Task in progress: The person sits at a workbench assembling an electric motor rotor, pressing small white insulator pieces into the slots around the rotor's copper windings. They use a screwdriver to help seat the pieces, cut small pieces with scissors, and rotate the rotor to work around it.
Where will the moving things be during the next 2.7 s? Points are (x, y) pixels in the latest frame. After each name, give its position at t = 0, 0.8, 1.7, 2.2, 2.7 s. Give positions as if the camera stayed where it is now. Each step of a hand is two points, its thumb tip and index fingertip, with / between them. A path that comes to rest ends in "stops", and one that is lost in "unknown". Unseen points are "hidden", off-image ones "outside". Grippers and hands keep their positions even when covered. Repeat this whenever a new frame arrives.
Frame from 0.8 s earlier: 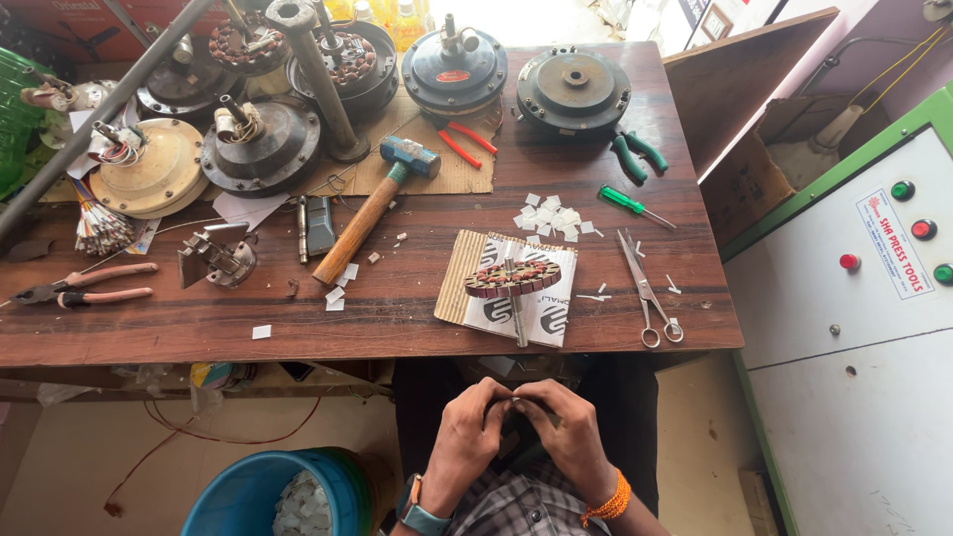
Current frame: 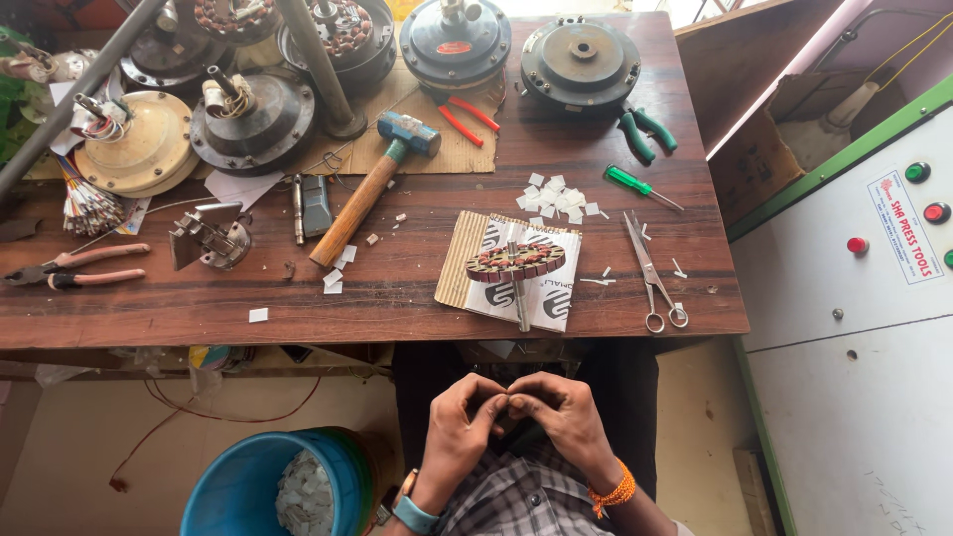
small white insulator piece: hidden hidden hidden (622, 398) (605, 318)
left hand: (503, 396)/(502, 397) (504, 406)/(502, 390) (530, 421)/(522, 414) (521, 289)/(530, 251) (517, 274)/(513, 242)
right hand: (515, 399)/(509, 389) (508, 395)/(505, 391) (536, 420)/(537, 421) (625, 403)/(626, 401) (604, 312)/(614, 310)

